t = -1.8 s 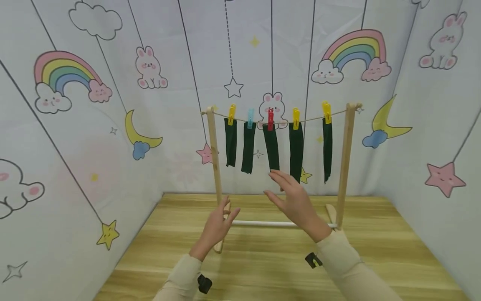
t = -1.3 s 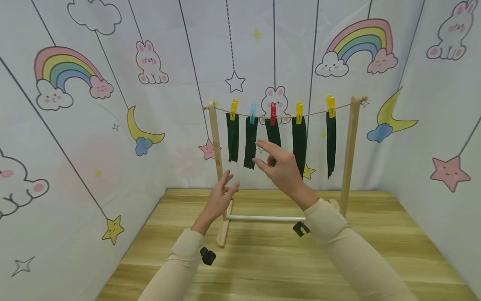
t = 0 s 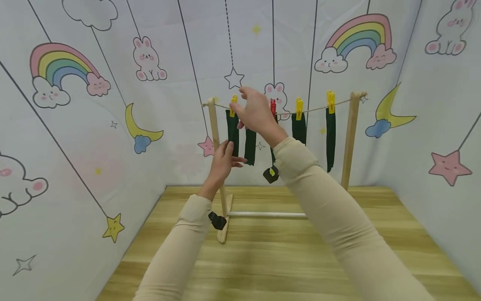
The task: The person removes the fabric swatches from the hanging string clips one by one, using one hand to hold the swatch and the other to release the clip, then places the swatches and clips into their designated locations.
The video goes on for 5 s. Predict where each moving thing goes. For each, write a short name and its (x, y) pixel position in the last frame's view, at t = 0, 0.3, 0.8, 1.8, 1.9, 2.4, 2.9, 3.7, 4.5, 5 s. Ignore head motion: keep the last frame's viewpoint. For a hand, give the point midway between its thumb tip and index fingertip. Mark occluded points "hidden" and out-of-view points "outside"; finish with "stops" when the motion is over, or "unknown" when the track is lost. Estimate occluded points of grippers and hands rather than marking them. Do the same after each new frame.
dark green fabric strip: (233, 134) (233, 134) (234, 134) (235, 135) (234, 135) (234, 138) (232, 140) (237, 164) (239, 204) (238, 220)
yellow clothespin: (234, 106) (234, 106) (234, 106) (234, 108) (234, 108) (235, 100) (242, 99) (295, 139) (332, 197) (355, 231)
left hand: (228, 140) (226, 138) (230, 142) (230, 140) (229, 141) (229, 142) (227, 145) (231, 165) (232, 203) (233, 220)
right hand: (231, 98) (230, 100) (230, 98) (226, 105) (227, 104) (228, 94) (238, 94) (287, 139) (321, 196) (342, 224)

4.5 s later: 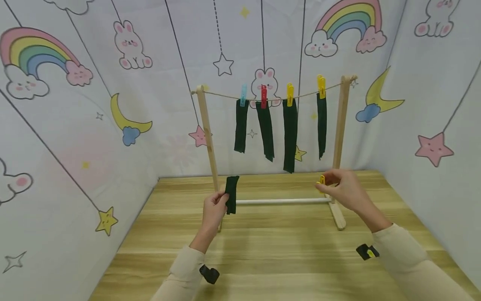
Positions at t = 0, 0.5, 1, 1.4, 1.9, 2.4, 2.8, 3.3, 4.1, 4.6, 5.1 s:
dark green fabric strip: (232, 194) (231, 209) (232, 232) (234, 239) (234, 240) (228, 242) stops
yellow clothespin: (322, 183) (344, 215) (351, 242) (350, 240) (350, 240) (351, 241) (351, 244) stops
left hand: (225, 193) (226, 210) (228, 229) (228, 235) (227, 235) (224, 236) (224, 237) (225, 209) (223, 160) (225, 144) (228, 135)
right hand: (312, 182) (333, 210) (339, 237) (341, 239) (340, 240) (340, 240) (340, 238) (328, 202) (293, 149) (279, 124) (264, 101)

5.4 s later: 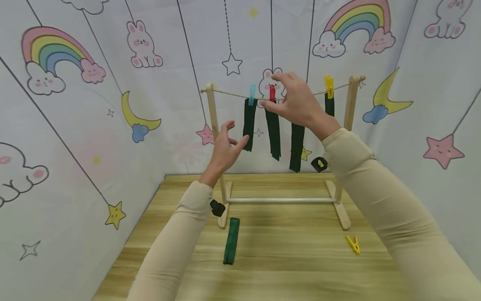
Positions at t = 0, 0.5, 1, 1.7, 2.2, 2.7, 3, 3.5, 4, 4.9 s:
dark green fabric strip: (249, 125) (249, 125) (249, 125) (249, 125) (250, 126) (250, 126) (248, 126) (248, 124) (249, 126) (246, 145)
light blue clothespin: (252, 94) (252, 94) (252, 94) (251, 94) (252, 94) (253, 97) (252, 97) (253, 93) (255, 84) (275, 83)
left hand: (237, 129) (242, 127) (239, 127) (244, 128) (246, 132) (246, 132) (245, 132) (245, 130) (246, 134) (243, 142)
right hand: (262, 91) (253, 89) (249, 90) (245, 88) (244, 91) (245, 93) (246, 92) (248, 86) (250, 79) (269, 79)

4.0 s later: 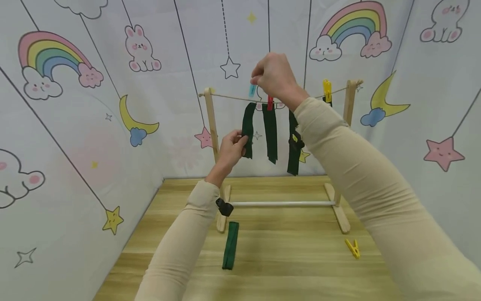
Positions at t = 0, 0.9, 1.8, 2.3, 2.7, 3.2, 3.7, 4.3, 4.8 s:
dark green fabric strip: (247, 130) (244, 148) (244, 163) (244, 177) (246, 194) (248, 212) (252, 228) (250, 241) (244, 252)
light blue clothespin: (253, 88) (272, 87) (316, 111) (336, 139) (351, 167) (363, 209) (371, 242) (376, 255) (376, 257)
left hand: (244, 137) (241, 145) (240, 162) (241, 176) (243, 193) (245, 208) (250, 222) (245, 234) (245, 238)
right hand: (247, 83) (267, 83) (309, 106) (328, 131) (342, 159) (354, 203) (362, 234) (365, 246) (365, 249)

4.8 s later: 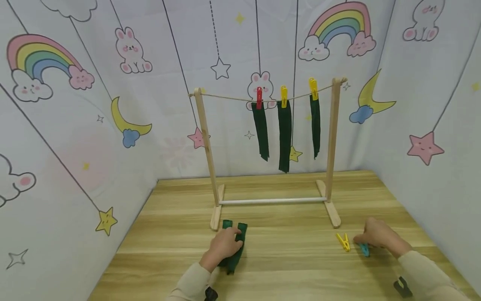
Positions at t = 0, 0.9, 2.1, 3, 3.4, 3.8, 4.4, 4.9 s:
left hand: (239, 235) (236, 235) (232, 235) (232, 235) (231, 232) (231, 220) (226, 183) (227, 162)
right hand: (355, 241) (354, 241) (353, 241) (354, 241) (353, 234) (346, 208) (333, 167) (313, 124)

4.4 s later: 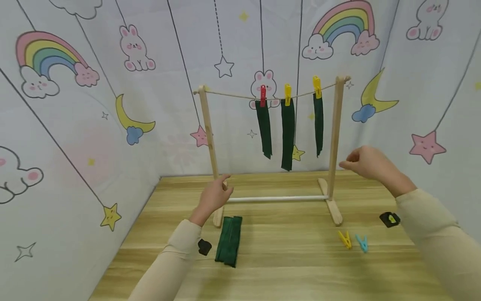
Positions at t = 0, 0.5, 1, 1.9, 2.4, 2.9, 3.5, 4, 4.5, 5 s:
dark green fabric strip: (265, 130) (265, 130) (265, 130) (265, 130) (265, 130) (263, 131) (263, 131) (261, 130) (260, 132) (258, 141)
red clothespin: (263, 96) (263, 96) (263, 96) (263, 96) (263, 96) (264, 96) (264, 97) (264, 91) (266, 84) (282, 84)
left hand: (229, 180) (230, 160) (243, 138) (256, 128) (258, 126) (258, 126) (258, 126) (256, 125) (256, 127) (255, 136)
right hand: (336, 165) (316, 123) (293, 88) (263, 81) (255, 88) (256, 92) (257, 92) (258, 84) (263, 76) (277, 79)

